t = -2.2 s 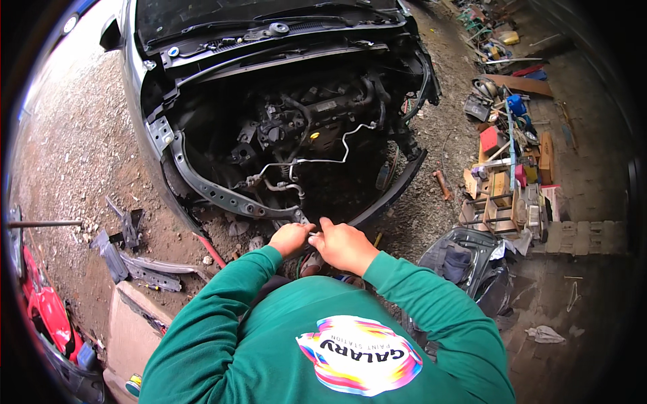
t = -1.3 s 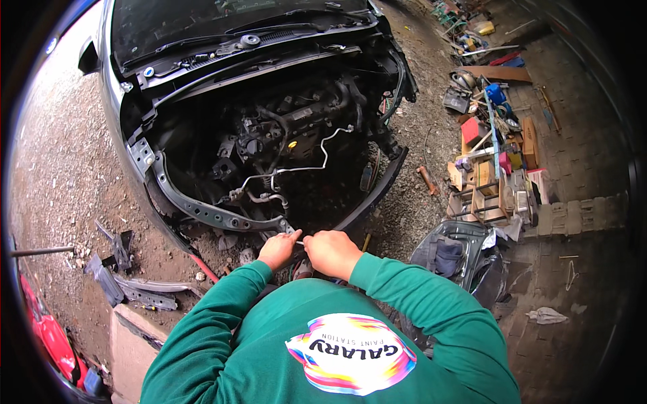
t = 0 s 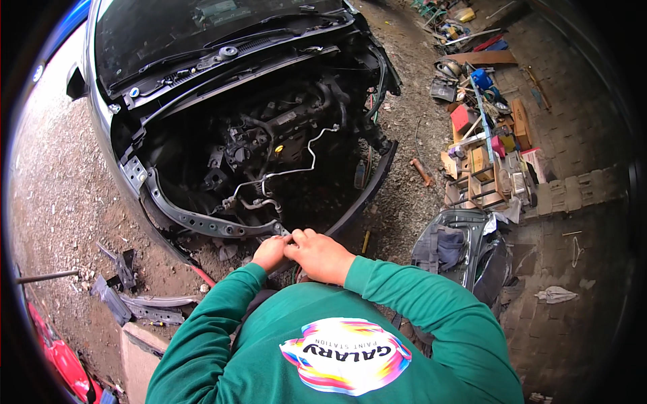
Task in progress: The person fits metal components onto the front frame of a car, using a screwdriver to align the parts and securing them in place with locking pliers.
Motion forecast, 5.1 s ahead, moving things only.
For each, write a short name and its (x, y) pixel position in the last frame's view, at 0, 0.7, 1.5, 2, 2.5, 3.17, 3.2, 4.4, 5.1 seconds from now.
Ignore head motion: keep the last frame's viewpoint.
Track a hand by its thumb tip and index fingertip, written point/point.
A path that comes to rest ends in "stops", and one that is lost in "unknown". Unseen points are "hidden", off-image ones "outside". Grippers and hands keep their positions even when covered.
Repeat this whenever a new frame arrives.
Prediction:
long screwdriver with red handle and yellow band: hidden hidden (292, 241) (290, 245) (326, 238) (351, 259) (351, 259) (387, 330) (389, 337)
left hand: (292, 252)/(291, 245) (288, 245)/(292, 238) (287, 244)/(291, 235) (289, 246)/(292, 237) (286, 244)/(292, 235) (272, 226)/(272, 212) (268, 220)/(267, 207) (148, 126)/(146, 128) (244, 275)/(239, 277)
right hand: (297, 261)/(296, 250) (298, 257)/(291, 246) (308, 256)/(306, 249) (302, 260)/(298, 253) (351, 243)/(341, 239) (374, 260)/(367, 259) (374, 260)/(367, 258) (398, 330)/(398, 330) (400, 342)/(398, 339)

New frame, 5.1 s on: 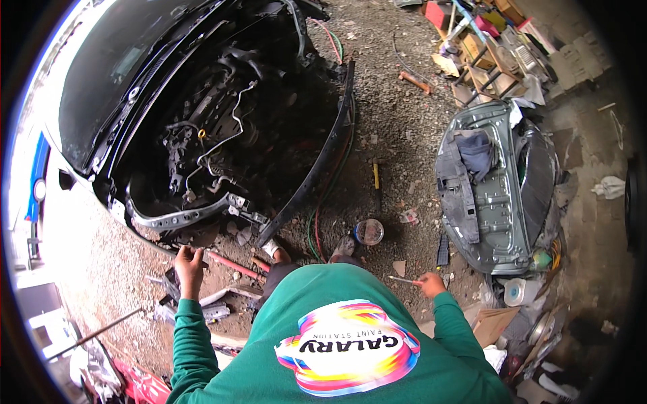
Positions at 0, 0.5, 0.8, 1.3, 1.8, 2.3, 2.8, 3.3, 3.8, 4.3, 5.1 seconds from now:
long screwdriver with red handle and yellow band: (408, 281) (433, 257) (433, 278) (447, 243) (458, 205) (455, 184) (462, 156) (482, 164) (472, 133) (459, 100) (426, 58)
left hand: (201, 249)/(197, 252) (245, 271)/(207, 248) (252, 272)/(233, 256) (270, 204)/(260, 196) (330, 128)/(323, 124) (295, 145)/(286, 144) (304, 153)/(295, 154) (364, 131)/(350, 131) (331, 146)/(320, 149) (336, 147)/(325, 151) (338, 138)/(328, 147)
right hand: (423, 286)/(421, 282) (442, 268)/(441, 265) (438, 280)/(435, 274) (437, 267)/(436, 271) (473, 220)/(468, 219) (470, 193)/(466, 192) (477, 163)/(472, 163) (495, 169)/(491, 169) (491, 135)/(486, 136) (472, 99)/(469, 102) (441, 54)/(438, 57)

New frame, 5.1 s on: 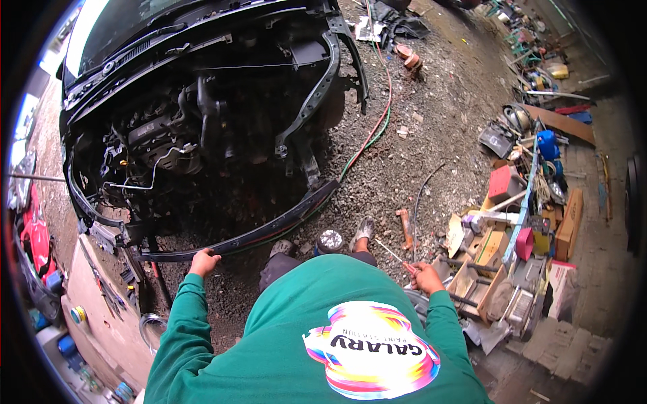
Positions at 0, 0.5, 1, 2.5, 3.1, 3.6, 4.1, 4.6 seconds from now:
long screwdriver with red handle and yellow band: (396, 258) (432, 229) (411, 233) (407, 261) (411, 248) (408, 197) (304, 117) (307, 148)
left hand: (220, 257)/(212, 252) (303, 227)/(288, 218) (284, 192)/(262, 178) (310, 158)/(302, 160) (317, 158)/(309, 157) (340, 166)/(325, 151) (344, 165)/(317, 150) (300, 178)/(293, 179)
right hand: (413, 271)/(408, 268) (446, 239)/(441, 238) (422, 250)/(418, 248) (417, 277)/(414, 276) (421, 265)/(419, 264) (418, 222)/(417, 217) (320, 121)/(317, 117) (320, 143)/(321, 136)

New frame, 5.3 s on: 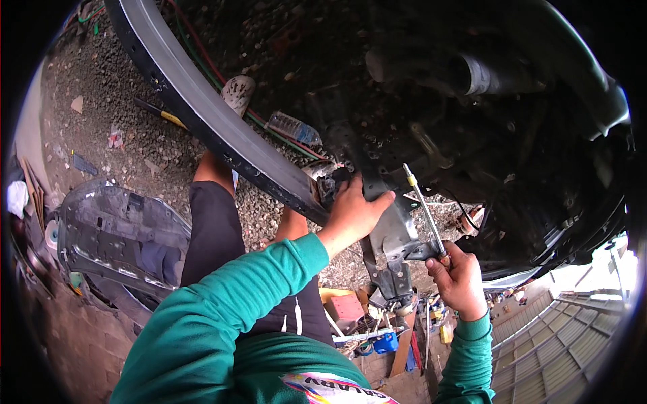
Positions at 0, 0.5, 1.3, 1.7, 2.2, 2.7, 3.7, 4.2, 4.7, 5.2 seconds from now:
long screwdriver with red handle and yellow band: (428, 214) (428, 218) (432, 214) (436, 211) (437, 213) (435, 209) (439, 212) (439, 217) stops
left hand: (390, 196)/(362, 172) (395, 201)/(360, 173) (390, 196)/(365, 176) (391, 193)/(365, 174) (374, 268)/(354, 218) (373, 267)/(357, 228) (378, 269)/(358, 229) (379, 270)/(362, 227) (377, 271)/(359, 233) (378, 270)/(357, 231)
right hand: (428, 264)/(436, 253) (426, 265)/(436, 258) (427, 262)/(438, 254) (429, 260)/(439, 254) (431, 261)/(439, 259) (430, 257)/(439, 257) (431, 258)/(439, 261) stops

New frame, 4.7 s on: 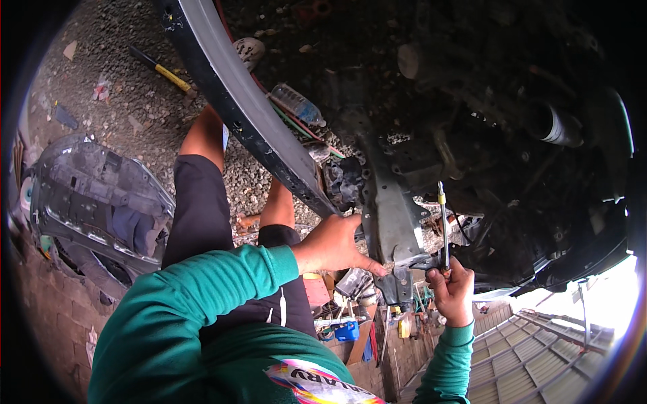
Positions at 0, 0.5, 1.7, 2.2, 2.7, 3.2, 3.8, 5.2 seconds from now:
long screwdriver with red handle and yellow band: (445, 228) (443, 228) (434, 225) (395, 304) (343, 274) (313, 258) (113, 313) hidden
left hand: (376, 273)/(360, 229) (379, 273)/(359, 227) (377, 273)/(363, 225) (364, 258)/(357, 214) (329, 257)/(312, 211) (160, 297)/(138, 263) (81, 295)/(80, 274) unknown
right hand: (431, 269)/(437, 273) (429, 271)/(437, 273) (427, 273)/(436, 269) (379, 318)/(380, 315) (335, 293)/(335, 292) (310, 282)/(310, 278) (157, 355)/(157, 345) unknown

